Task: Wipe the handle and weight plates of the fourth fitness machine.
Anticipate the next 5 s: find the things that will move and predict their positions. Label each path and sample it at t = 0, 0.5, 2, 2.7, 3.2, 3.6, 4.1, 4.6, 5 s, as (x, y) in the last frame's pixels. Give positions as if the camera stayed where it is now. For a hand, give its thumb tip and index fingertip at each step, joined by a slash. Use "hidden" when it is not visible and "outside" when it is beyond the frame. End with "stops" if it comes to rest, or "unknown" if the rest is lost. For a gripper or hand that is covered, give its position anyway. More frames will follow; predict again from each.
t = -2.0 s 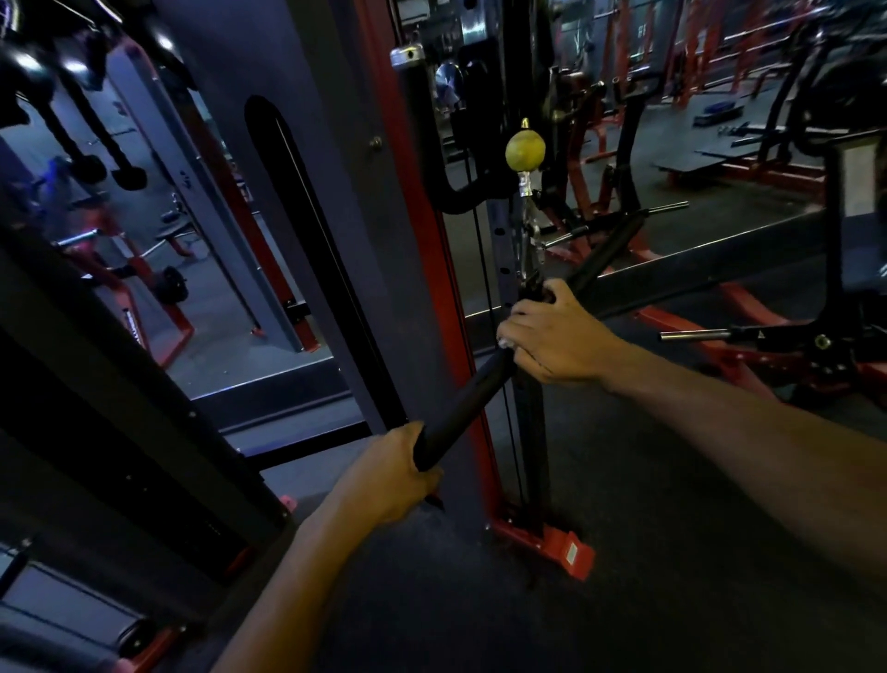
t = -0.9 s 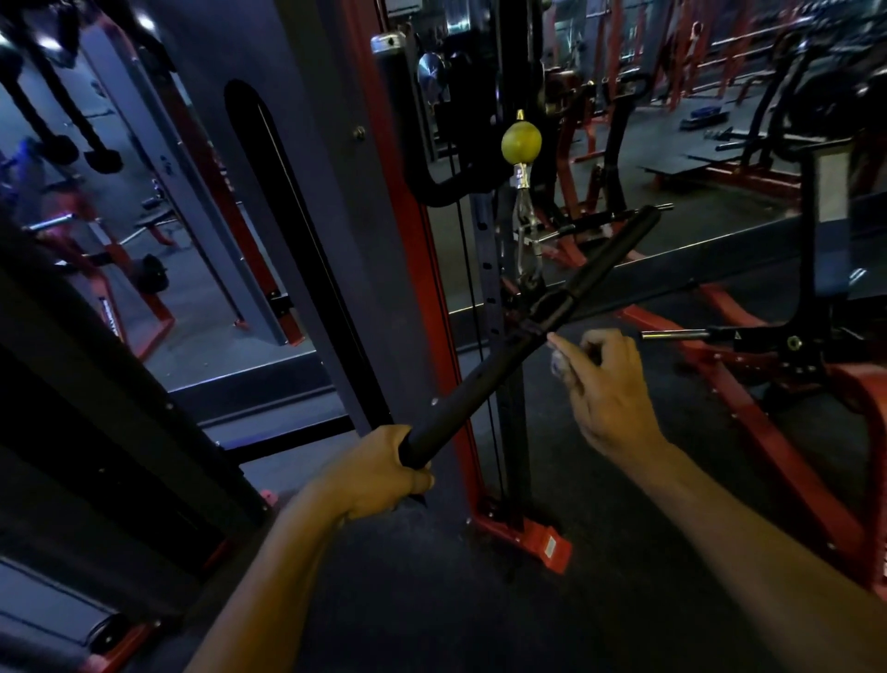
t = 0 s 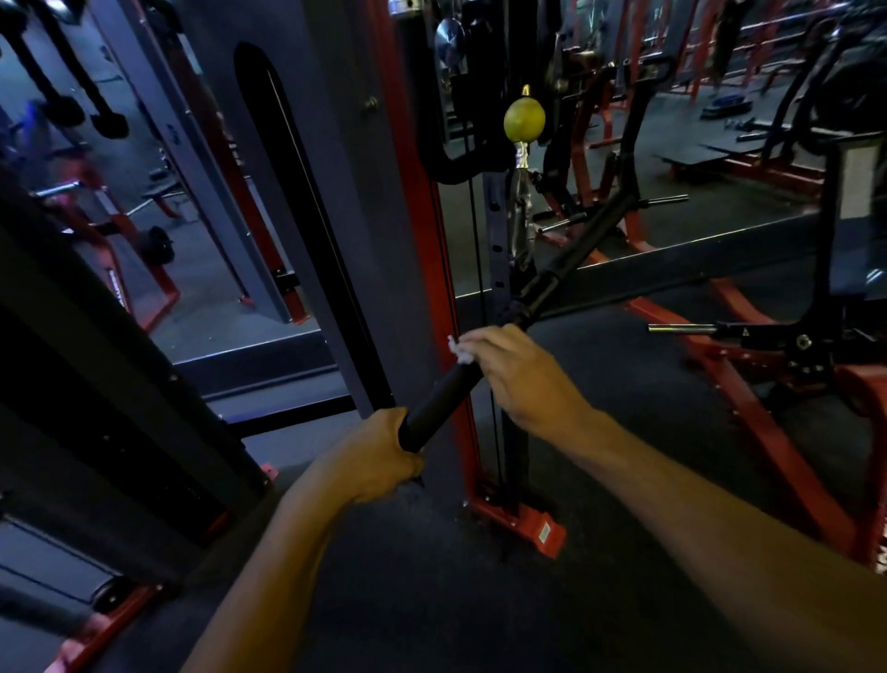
black cable bar handle: (535, 294) (546, 293) (507, 286) (511, 292) (500, 291) (473, 298) (452, 297) (461, 293) (459, 287)
small crumpled white wipe: (462, 350) (489, 330) (493, 295) (418, 465) (425, 443) (454, 447) (441, 462) (439, 470) (435, 486)
left hand: (418, 463)/(420, 446) (424, 461)/(426, 447) (413, 400)/(422, 429) (430, 410)/(437, 438) (433, 403)/(452, 429) (425, 400)/(446, 425) (415, 404)/(436, 430) (418, 411)/(437, 434) (405, 408)/(424, 431)
right hand: (480, 360)/(458, 350) (506, 343)/(489, 332) (508, 309)/(500, 290) (432, 479)/(417, 448) (439, 463)/(425, 434) (458, 463)/(450, 441) (443, 471)/(426, 450) (434, 469)/(411, 448) (452, 499)/(427, 490)

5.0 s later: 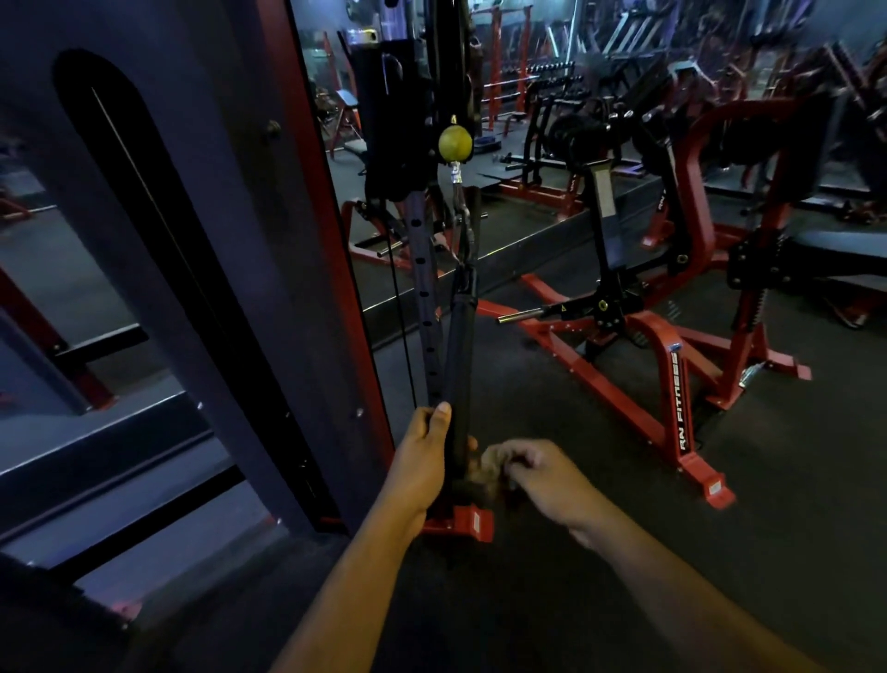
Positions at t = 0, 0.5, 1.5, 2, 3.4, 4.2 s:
black cable bar handle: (464, 284) (460, 282) (461, 297) (444, 304) (486, 301) (493, 296)
small crumpled white wipe: (491, 465) (454, 394) (475, 246) hidden (506, 259) (509, 257)
left hand: (442, 406)/(459, 423) (412, 391)/(432, 422) (457, 334)/(453, 324) (446, 331)/(443, 325) (486, 332)/(485, 324) (489, 321)/(492, 312)
right hand: (510, 469)/(486, 471) (458, 397)/(455, 396) (484, 269)/(473, 262) (460, 274)/(452, 276) (523, 261)/(506, 257) (518, 260)/(505, 255)

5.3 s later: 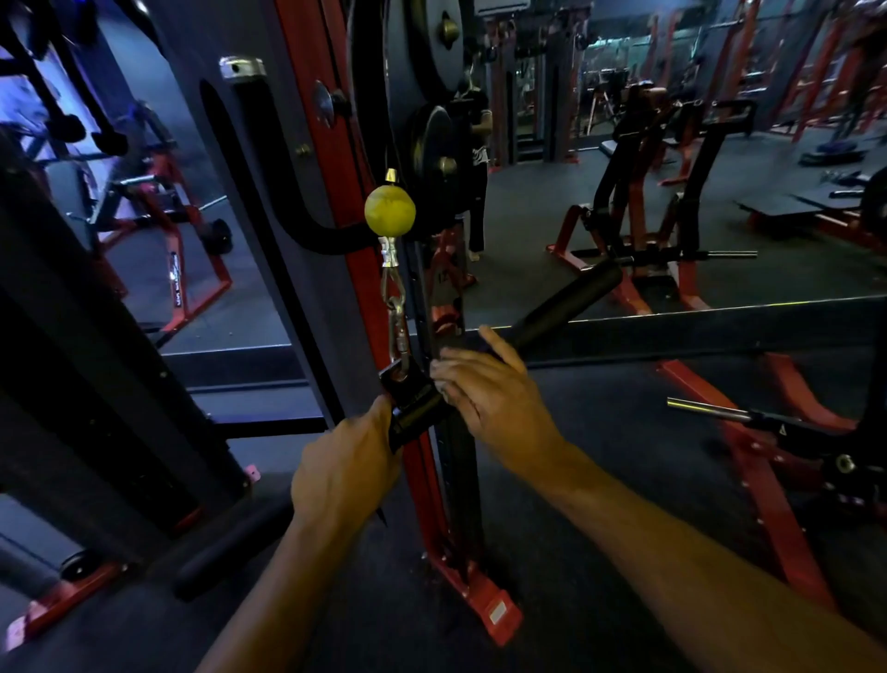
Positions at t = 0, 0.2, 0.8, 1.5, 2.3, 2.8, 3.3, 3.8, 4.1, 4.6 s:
black cable bar handle: (419, 413) (421, 409) (406, 420) (410, 413) (407, 415) (407, 404) (397, 397) (387, 397) (382, 401) (391, 406)
small crumpled white wipe: (443, 387) (488, 346) (479, 361) (504, 359) (456, 394) (451, 374) (430, 365) (469, 347) (490, 337) (472, 363)
left hand: (396, 432)/(389, 399) (395, 432)/(389, 408) (392, 471)/(382, 457) (401, 446)/(384, 405) (391, 444)/(382, 418) (388, 428)/(379, 409) (376, 429)/(368, 399) (364, 419)/(361, 388) (361, 439)/(361, 421) (367, 455)/(363, 449)
right hand: (445, 384)/(437, 373) (509, 356)/(490, 336) (513, 377)/(482, 350) (508, 374)/(505, 355) (447, 398)/(445, 384) (440, 369)/(439, 367) (424, 364)/(424, 361) (421, 358)/(420, 357) (487, 324)/(486, 319) (472, 353)/(473, 353)

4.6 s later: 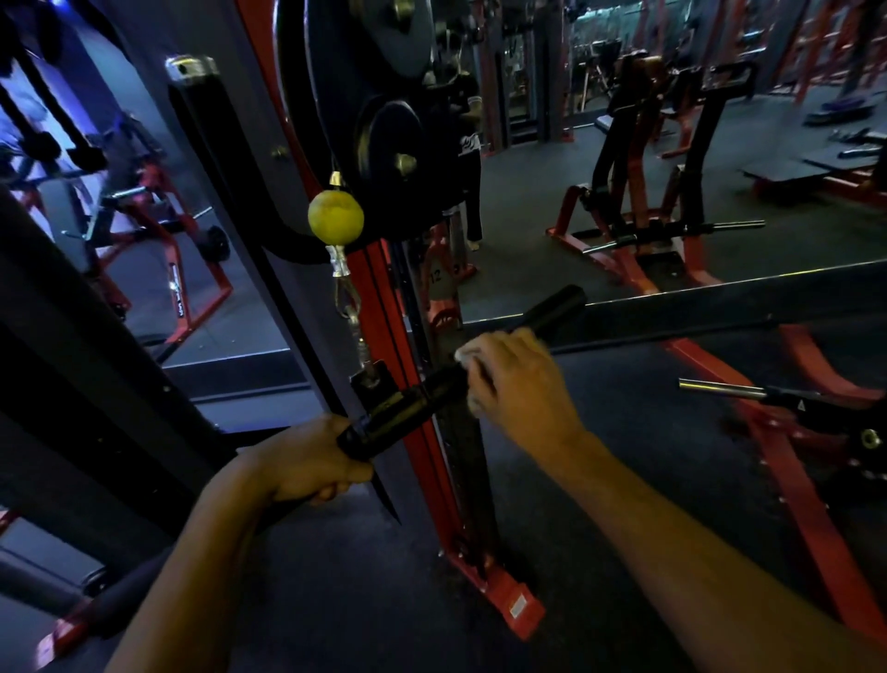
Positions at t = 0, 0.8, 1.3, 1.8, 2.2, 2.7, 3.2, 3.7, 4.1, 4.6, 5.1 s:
black cable bar handle: (387, 422) (374, 428) (379, 424) (412, 424) (410, 426) (392, 425) (354, 426) (369, 421) (400, 414) (432, 416) (430, 420)
small crumpled white wipe: (470, 370) (453, 456) hidden hidden hidden hidden hidden (558, 521) (599, 579) (641, 545) (666, 653)
left hand: (364, 476)/(360, 470) (368, 435)/(342, 421) (390, 434)/(358, 422) (408, 428)/(376, 428) (409, 438)/(382, 430) (403, 431)/(374, 427) (387, 449)/(310, 408) (456, 493)/(454, 474) (480, 486)/(480, 479) (477, 511)/(499, 498) (482, 529)/(504, 513)
right hand: (469, 361)/(470, 359) (417, 436)/(440, 452) (378, 418)/(392, 390) (424, 385)/(460, 432) (447, 426)/(451, 402) (585, 336)/(615, 353) (563, 467)/(584, 506) (532, 500)/(531, 572) (585, 580)/(532, 563) (627, 530)/(622, 536) outside/(635, 646)

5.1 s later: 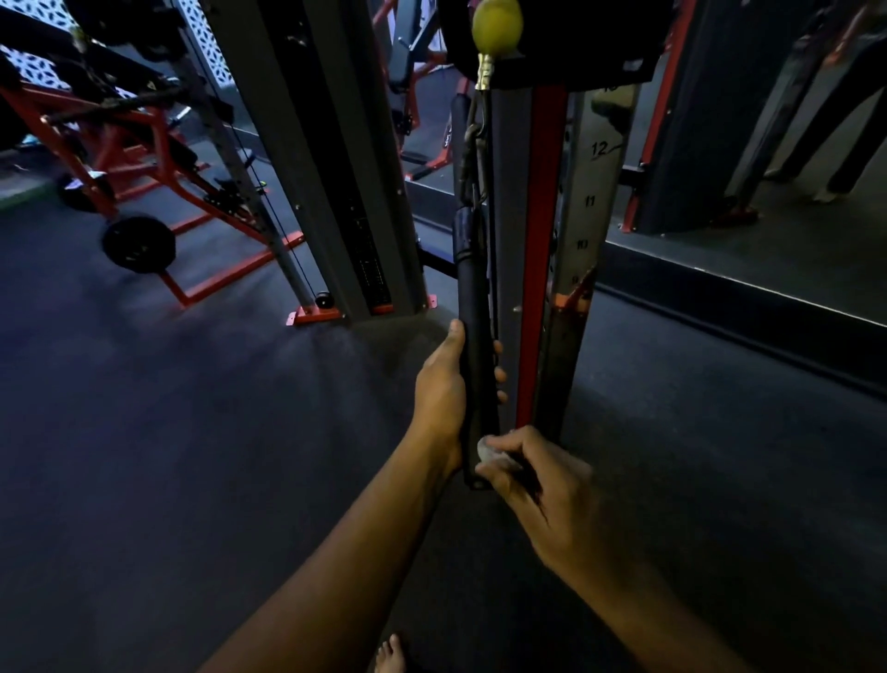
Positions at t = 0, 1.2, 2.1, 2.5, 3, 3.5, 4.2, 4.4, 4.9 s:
black cable bar handle: (470, 236) (505, 250) (514, 243) (500, 247) (485, 242) (502, 238) (499, 233) (491, 235) (484, 236)
small crumpled white wipe: (496, 454) (474, 494) (490, 423) (493, 495) (515, 447) (517, 394) (512, 363) (506, 456) (519, 419)
left hand: (456, 326)/(491, 342) (476, 341)/(514, 356) (499, 346)/(510, 346) (472, 347)/(498, 342) (509, 344)/(493, 333) (494, 330)/(501, 329) (476, 329)/(504, 339) (471, 335)/(496, 342) (491, 315)/(482, 322)
right hand: (487, 466)/(486, 442) (467, 507)/(461, 480) (488, 434)/(486, 404) (492, 513)/(477, 477) (511, 462)/(503, 431) (520, 400)/(511, 375) (508, 365)/(504, 347) (499, 465)/(492, 442) (509, 429)/(505, 410)

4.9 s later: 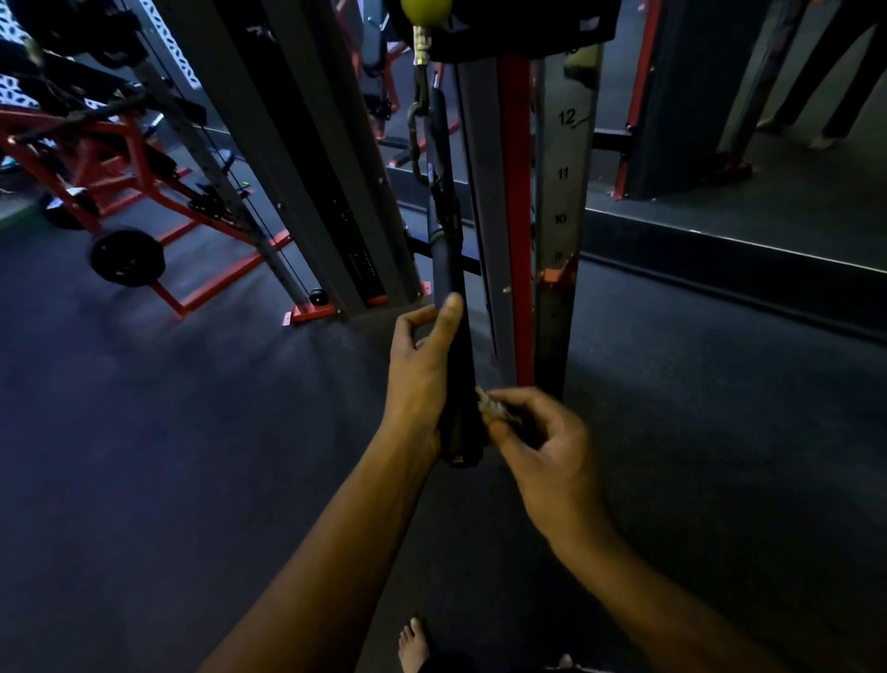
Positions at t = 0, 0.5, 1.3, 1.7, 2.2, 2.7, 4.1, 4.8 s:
black cable bar handle: (445, 222) (455, 222) (413, 218) (404, 209) (411, 211) (414, 216) (396, 226) (418, 216)
small crumpled white wipe: (495, 408) (475, 379) (445, 333) (453, 233) (458, 282) hidden (419, 331) (430, 266)
left hand: (458, 304)/(454, 311) (463, 311)/(475, 316) (396, 318)/(444, 337) (390, 301)/(431, 318) (399, 304)/(433, 302) (406, 306)/(418, 298) (447, 336)/(432, 313) (435, 354)/(445, 331)
right hand: (486, 420)/(480, 400) (482, 395)/(472, 381) (431, 339)/(418, 329) (447, 236)/(436, 228) (462, 284)/(452, 272) (442, 253)/(460, 260) (413, 324)/(408, 319) (430, 271)/(413, 266)

